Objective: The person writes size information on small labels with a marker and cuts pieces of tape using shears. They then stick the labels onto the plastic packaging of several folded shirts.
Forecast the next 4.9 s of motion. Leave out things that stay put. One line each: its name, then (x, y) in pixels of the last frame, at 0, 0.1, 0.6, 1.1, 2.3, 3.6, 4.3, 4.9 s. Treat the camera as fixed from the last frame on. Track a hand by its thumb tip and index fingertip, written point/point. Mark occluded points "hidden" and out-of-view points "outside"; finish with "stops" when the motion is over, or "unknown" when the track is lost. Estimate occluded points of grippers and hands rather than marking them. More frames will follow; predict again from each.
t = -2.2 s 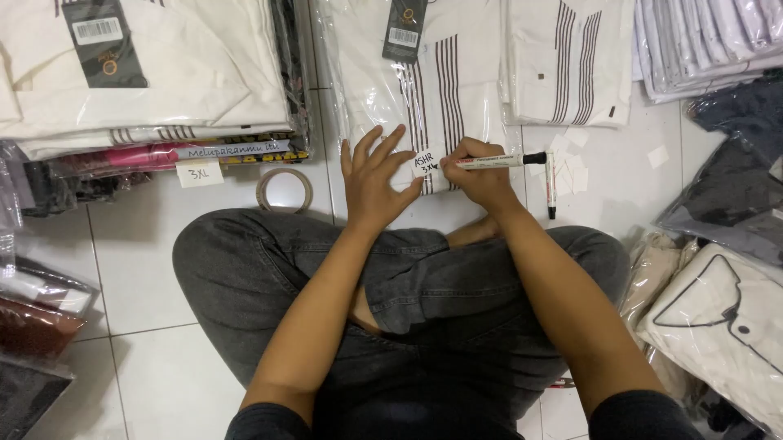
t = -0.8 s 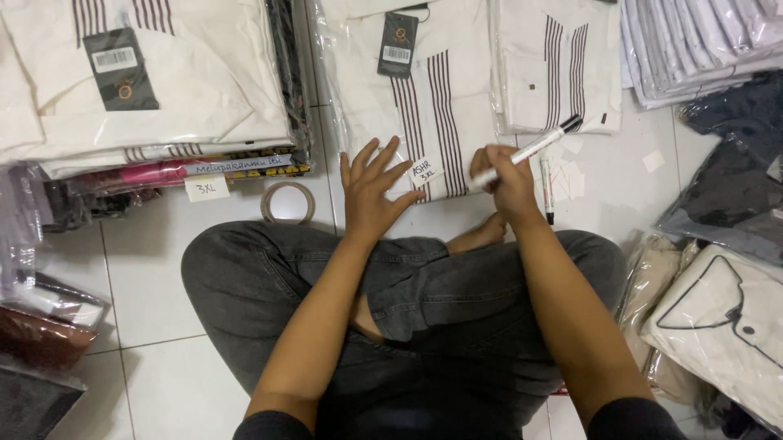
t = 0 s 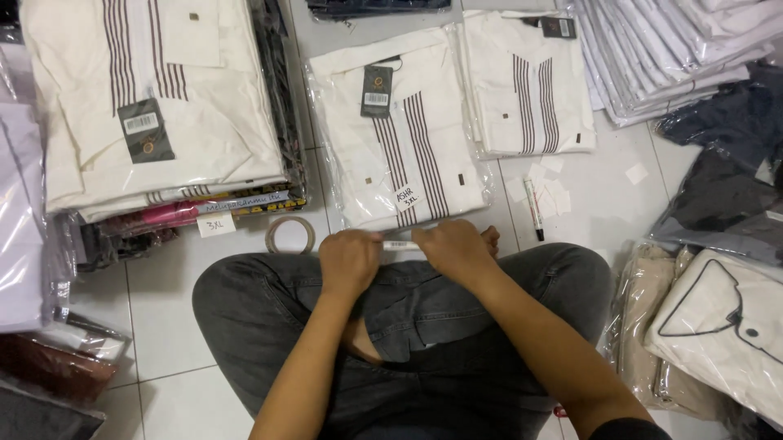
white marker with black cap: (401, 246) (413, 240) (489, 209) (465, 219) (434, 244) (417, 240) stops
roll of masking tape: (290, 236) (290, 236) (290, 236) (290, 236) hidden (325, 217) (369, 240) (387, 252)
left hand: (378, 233)/(370, 252) (355, 230)/(362, 247) (381, 230)/(379, 222) (393, 238)/(386, 226) (319, 233)/(306, 230) (341, 228)/(340, 219) (370, 269)/(358, 217) (333, 253)/(369, 226)
right hand: (428, 239)/(428, 242) (436, 233)/(436, 239) (483, 194)/(458, 212) (445, 215)/(435, 219) (437, 228)/(434, 245) (580, 307)/(583, 302) (559, 295)/(563, 286) (604, 258)/(610, 238)

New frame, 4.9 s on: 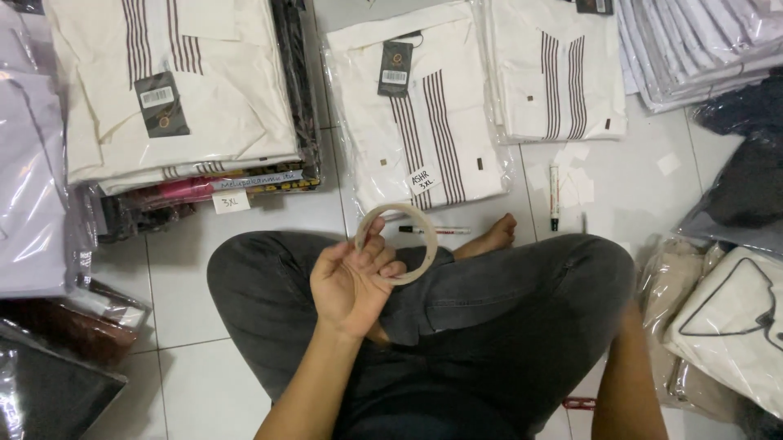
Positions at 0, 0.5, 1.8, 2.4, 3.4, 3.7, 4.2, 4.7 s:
roll of masking tape: (396, 243) (361, 251) (387, 262) (385, 263) (397, 337) (392, 353) (396, 362) (395, 353)
black-handled shears: hidden (562, 267) (430, 234) (430, 234) (430, 234) (430, 234) (429, 247) (455, 254)
left hand: (340, 242)/(378, 216) (329, 231)/(351, 231) (354, 247)/(379, 262) (354, 251)/(377, 266) (405, 317)/(405, 305) (403, 332)/(401, 332) (410, 336)/(413, 336) (400, 321)/(409, 327)
right hand: (633, 257)/(641, 235) (548, 278)/(555, 238) (410, 268)/(408, 267) (413, 256)/(403, 258) (407, 309)/(400, 300) (410, 320)/(407, 318) (456, 247)/(434, 224) (470, 266)/(454, 241)

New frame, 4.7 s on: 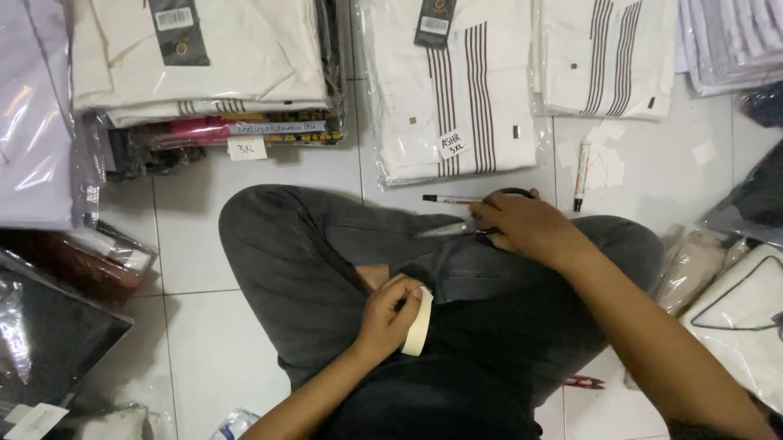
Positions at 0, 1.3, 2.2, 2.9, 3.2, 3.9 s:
black-handled shears: (480, 224) (481, 313) (495, 271) (446, 282) stops
left hand: (417, 289)/(426, 296) (418, 302)/(427, 297) (406, 282)/(410, 284) (194, 269)/(200, 271) (252, 306)/(256, 313) (241, 321)/(247, 318)
right hand: (491, 238)/(475, 211) (488, 344)/(462, 302) (498, 293)/(474, 261) (421, 316)/(429, 272) stops

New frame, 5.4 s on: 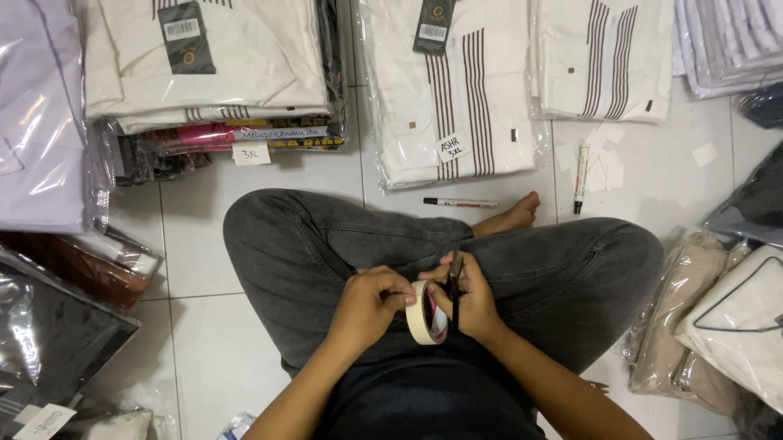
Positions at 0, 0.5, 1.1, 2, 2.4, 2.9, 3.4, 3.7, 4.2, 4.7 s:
roll of masking tape: (427, 312) (414, 290) (404, 277) (407, 285) (403, 292) (402, 254) (394, 219) (395, 218) (404, 229) (409, 225)
black-handled shears: (454, 284) (431, 252) (414, 239) (487, 248) (428, 247) (453, 249) (477, 242) (468, 239) (469, 234) (439, 242)
left hand: (412, 297)/(413, 294) (402, 266)/(405, 281) (387, 249)/(393, 254) (396, 288)/(407, 249) (401, 273)/(411, 266) (402, 237)/(410, 240) (392, 191)/(397, 189) (393, 188)/(402, 188) (405, 197)/(412, 205) (405, 197)/(407, 200)
right hand: (431, 287)/(444, 262) (422, 267)/(433, 241) (420, 263)/(418, 230) (476, 273)/(475, 239) (422, 274)/(433, 241) (437, 281)/(448, 238) (463, 286)/(462, 222) (457, 275)/(450, 220) (456, 269)/(451, 210) (404, 261)/(428, 227)

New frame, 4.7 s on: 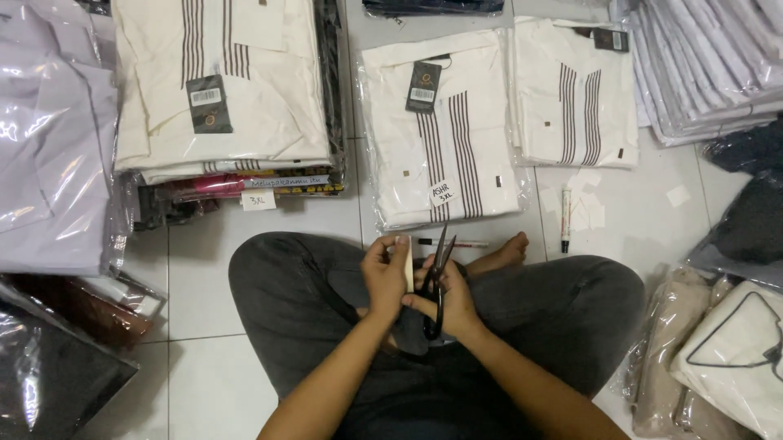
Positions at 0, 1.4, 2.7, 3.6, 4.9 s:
roll of masking tape: (406, 265) (418, 278) (418, 280) (418, 280) (397, 324)
black-handled shears: (436, 281) (479, 252) (467, 257) (465, 257) (488, 272)
left hand: (402, 240)/(404, 243) (428, 285)/(418, 241) (426, 282)/(420, 243) (426, 281)/(419, 240) (404, 326)/(390, 266)
right hand: (403, 300)/(424, 267) (479, 283)/(470, 245) (460, 279)/(443, 252) (458, 280)/(445, 251) (496, 287)/(479, 246)

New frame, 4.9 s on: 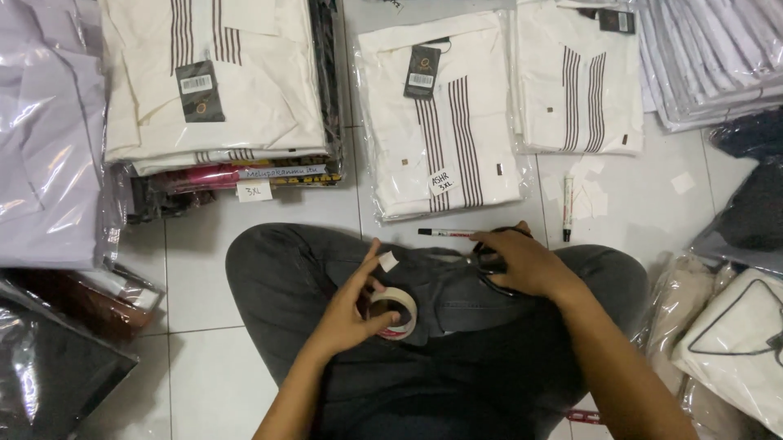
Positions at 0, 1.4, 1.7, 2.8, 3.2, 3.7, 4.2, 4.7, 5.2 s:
black-handled shears: (483, 260) (447, 237) stops
small white label reading ASHR 3XL: (439, 182) (439, 182) (439, 182) (433, 184) (433, 182) (435, 182) (433, 181) (438, 163) (431, 153)
small piece of masking tape: (388, 260) (452, 194) (459, 160) (432, 174) (431, 173) (434, 172) (434, 171) (435, 165) (430, 160)
left hand: (398, 316)/(384, 255) (447, 216)/(444, 181) (423, 175)/(422, 172) (431, 197)/(422, 182) (430, 195)/(428, 182) (431, 197)/(428, 183) (436, 197)/(423, 168) (438, 201)/(419, 165) (437, 203)/(417, 165)
right hand: (492, 276)/(474, 234) (459, 196)/(457, 189) (460, 163)/(460, 157) (439, 177)/(445, 175) (439, 177)/(445, 175) (449, 174)/(453, 162) (450, 190)/(458, 190) (452, 158)/(461, 147) (446, 143)/(459, 132)

